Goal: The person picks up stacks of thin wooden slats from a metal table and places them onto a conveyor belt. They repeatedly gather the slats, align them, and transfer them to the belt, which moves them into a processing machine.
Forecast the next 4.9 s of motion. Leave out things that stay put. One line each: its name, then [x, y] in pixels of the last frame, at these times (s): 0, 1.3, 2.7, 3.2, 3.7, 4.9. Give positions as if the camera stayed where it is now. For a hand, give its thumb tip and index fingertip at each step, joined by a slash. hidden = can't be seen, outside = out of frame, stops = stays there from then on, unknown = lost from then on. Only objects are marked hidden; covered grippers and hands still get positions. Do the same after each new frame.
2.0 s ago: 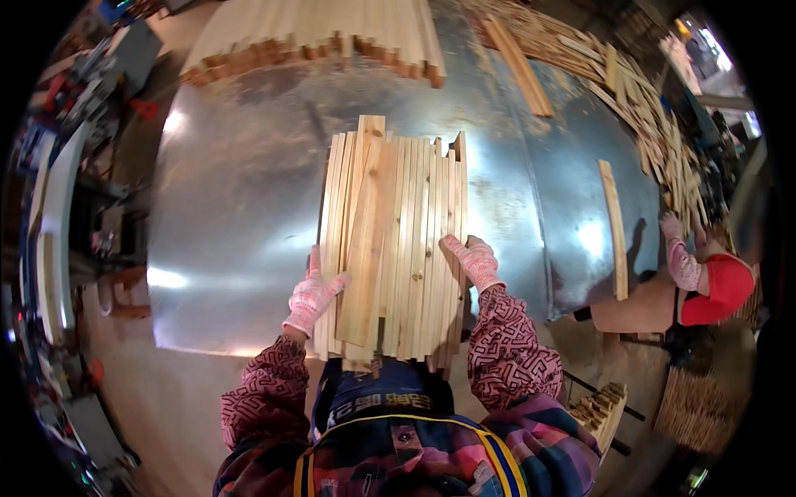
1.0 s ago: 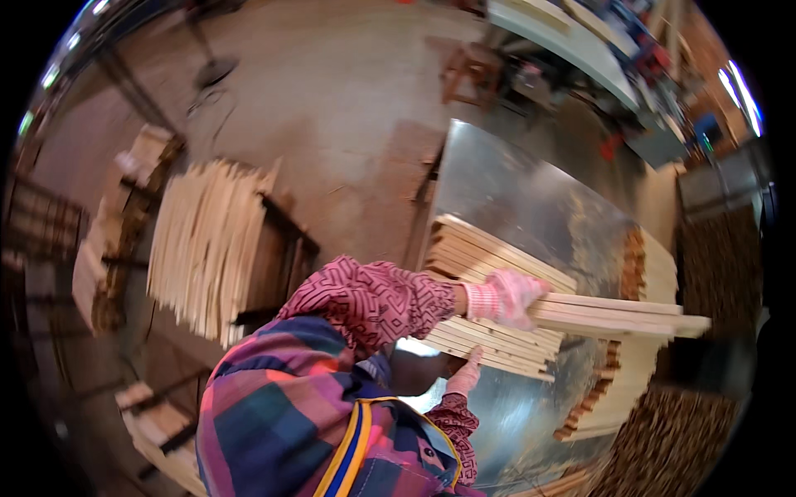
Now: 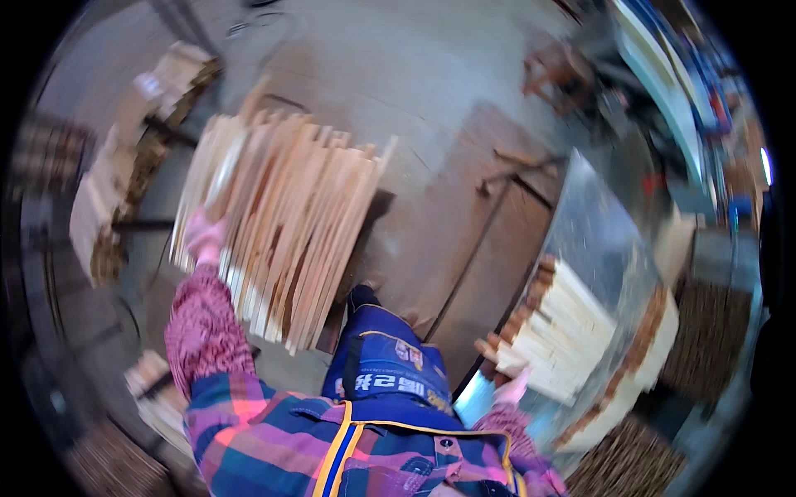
wide bundle of pale wooden slats: [557, 333] [557, 333] [611, 439] [537, 384] [534, 371] [568, 401]
single wooden slat: hidden hidden hidden [518, 405] [510, 395] [275, 188]
left hand: [231, 217]/[209, 207] [507, 291]/[512, 278] [618, 432]/[647, 408] [519, 340]/[543, 344] [514, 327]/[526, 330] [260, 233]/[246, 225]
right hand: [532, 367]/[518, 362] [522, 375]/[512, 369] [599, 462]/[597, 468] [489, 398]/[504, 399] [506, 396]/[494, 392] [556, 351]/[560, 340]

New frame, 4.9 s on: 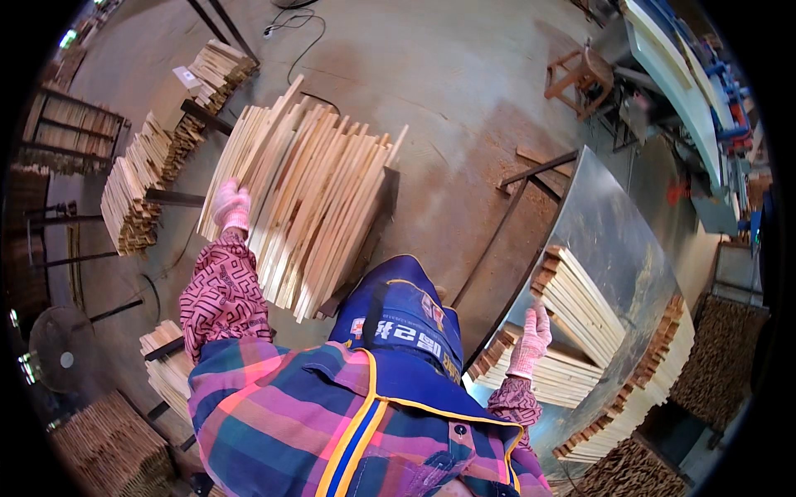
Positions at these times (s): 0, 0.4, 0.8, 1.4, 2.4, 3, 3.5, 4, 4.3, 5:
wide bundle of pale wooden slats: [553, 373] [553, 373] [553, 368] [555, 323] [624, 280] [644, 145] [681, 163] [673, 152] [675, 116] [679, 128]
row of pale wooden slats: [659, 47] [659, 47] [659, 47] [659, 47] [659, 47] [659, 47] [659, 47] [659, 47] [689, 68] [685, 77]
left hand: [245, 187]/[235, 181] [244, 188]/[240, 188] [298, 155]/[281, 135] [592, 236]/[601, 225] [641, 238]/[632, 224] [606, 112]/[601, 88] [683, 127]/[681, 120] [685, 93]/[684, 85] [672, 67]/[664, 60] [673, 69]/[664, 66]
right hand: [532, 310]/[538, 300] [507, 298]/[512, 286] [539, 353]/[550, 352] [532, 386]/[528, 387] [607, 354]/[604, 335] [676, 207]/[661, 183] [683, 227]/[676, 209] [700, 202]/[689, 197] [694, 171]/[683, 174] [690, 188]/[677, 201]

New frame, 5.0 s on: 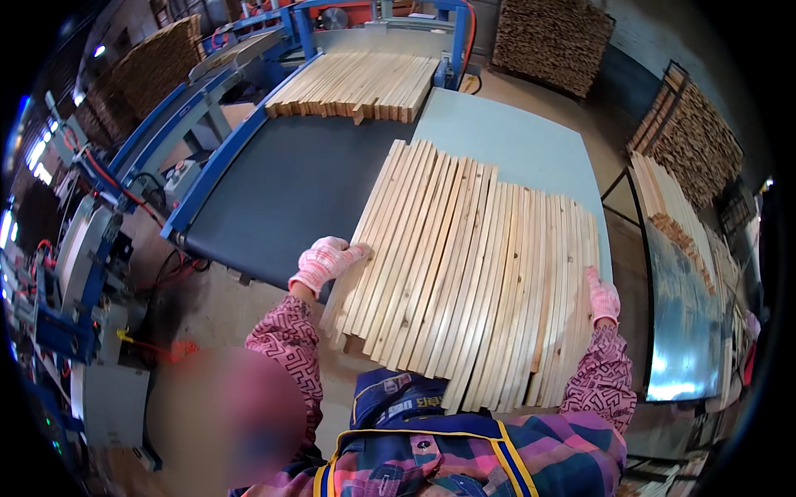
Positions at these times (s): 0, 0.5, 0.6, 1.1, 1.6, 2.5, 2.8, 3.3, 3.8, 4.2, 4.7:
wide bundle of pale wooden slats: [529, 296] [529, 290] [532, 296] [510, 293] [489, 261] hidden hidden [527, 295] [536, 301] stops
row of pale wooden slats: [417, 255] [410, 248] [409, 253] [367, 262] [384, 278] [340, 309] [346, 304] [413, 274] [422, 274] [430, 269] [430, 268]
left hand: [366, 249]/[348, 255] [389, 246]/[374, 222] [395, 245]/[380, 218] [399, 241]/[382, 234] [402, 237]/[376, 217] [406, 303]/[384, 262] [410, 317]/[393, 266] [390, 343]/[381, 278] [371, 343]/[352, 275] [375, 345]/[359, 279] [377, 347]/[348, 276]

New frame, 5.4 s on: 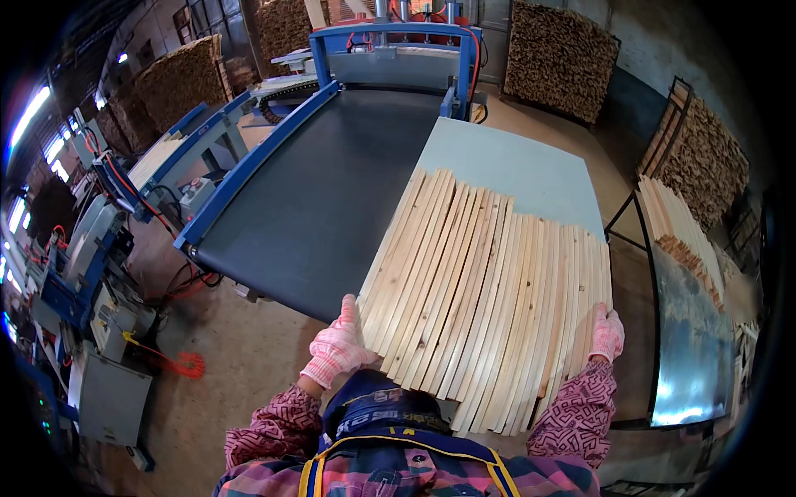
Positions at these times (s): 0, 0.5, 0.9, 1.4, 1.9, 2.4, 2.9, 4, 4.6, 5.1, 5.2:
wide bundle of pale wooden slats: [541, 321] [541, 317] [501, 331] [295, 244] [310, 246] stops
row of pale wooden slats: [435, 280] [432, 276] [390, 283] [221, 215] [251, 200] stops
left hand: [377, 360]/[346, 297] [378, 362]/[351, 306] [330, 349]/[315, 293] [201, 262]/[198, 237] [286, 340]/[286, 325] [462, 483]/[466, 476] [561, 440]/[570, 430] [661, 386]/[663, 370] [680, 381]/[682, 360] [691, 386]/[691, 369] [695, 385]/[695, 368]
right hand: [603, 304]/[612, 313] [602, 304]/[610, 323] [577, 319]/[592, 346] [373, 235]/[402, 236] [335, 319]/[353, 303] [499, 478]/[501, 475] [536, 495]/[529, 496] [655, 467]/[647, 469] [690, 442]/[682, 445] [705, 423]/[699, 426] [708, 419]/[702, 421]

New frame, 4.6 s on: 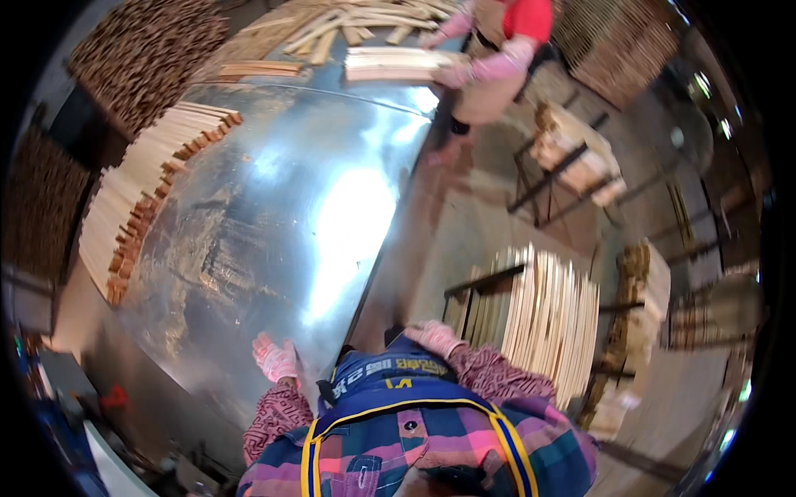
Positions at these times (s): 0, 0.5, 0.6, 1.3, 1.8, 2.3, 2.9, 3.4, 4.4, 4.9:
narrow bundle of wooden slats: [398, 65] [398, 65] [398, 65] [398, 65] [345, 147] [344, 144] [352, 147] [326, 161] outside outside
left hand: [292, 342]/[262, 332] [313, 296]/[286, 289] [317, 278]/[291, 272] [364, 196]/[341, 199] [373, 160]/[349, 170] [373, 163]/[348, 173] [378, 161]/[351, 173] [353, 159]/[311, 172] outside outside
right hand: [409, 330]/[411, 327] [403, 246]/[407, 243] [398, 243]/[400, 240] [366, 131]/[364, 127] [357, 115]/[363, 101] [363, 121]/[361, 114] [365, 117]/[365, 114] [346, 151]/[353, 162] outside outside

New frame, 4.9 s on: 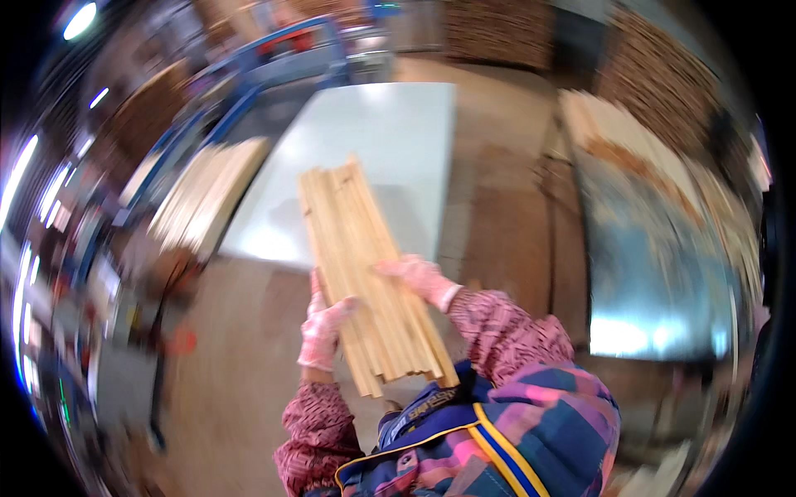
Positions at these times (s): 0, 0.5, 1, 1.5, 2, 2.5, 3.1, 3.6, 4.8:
narrow bundle of wooden slats: [367, 273] [387, 252] [344, 236] [330, 229] [321, 218] [294, 212] stops
few pale wooden slats: hidden hidden hidden hidden [339, 218] [287, 221] [281, 224] stops
pair of wooden slats: hidden hidden hidden hidden hidden hidden [330, 234] [334, 245] [289, 238]
left hand: [353, 305]/[321, 276] [366, 250]/[356, 229] [337, 262]/[339, 236] [256, 330]/[274, 308] [245, 321]/[263, 295] [247, 308]/[260, 293] [191, 235]/[188, 221] [187, 203]/[181, 193] [267, 257]/[277, 237]
right hand: [382, 288]/[378, 272] [388, 252]/[408, 244] [360, 227]/[396, 228] [347, 244]/[372, 225] [334, 245]/[368, 223] [277, 220]/[313, 204] [323, 233]/[346, 235] [326, 239]/[350, 247] [293, 239]/[308, 244]

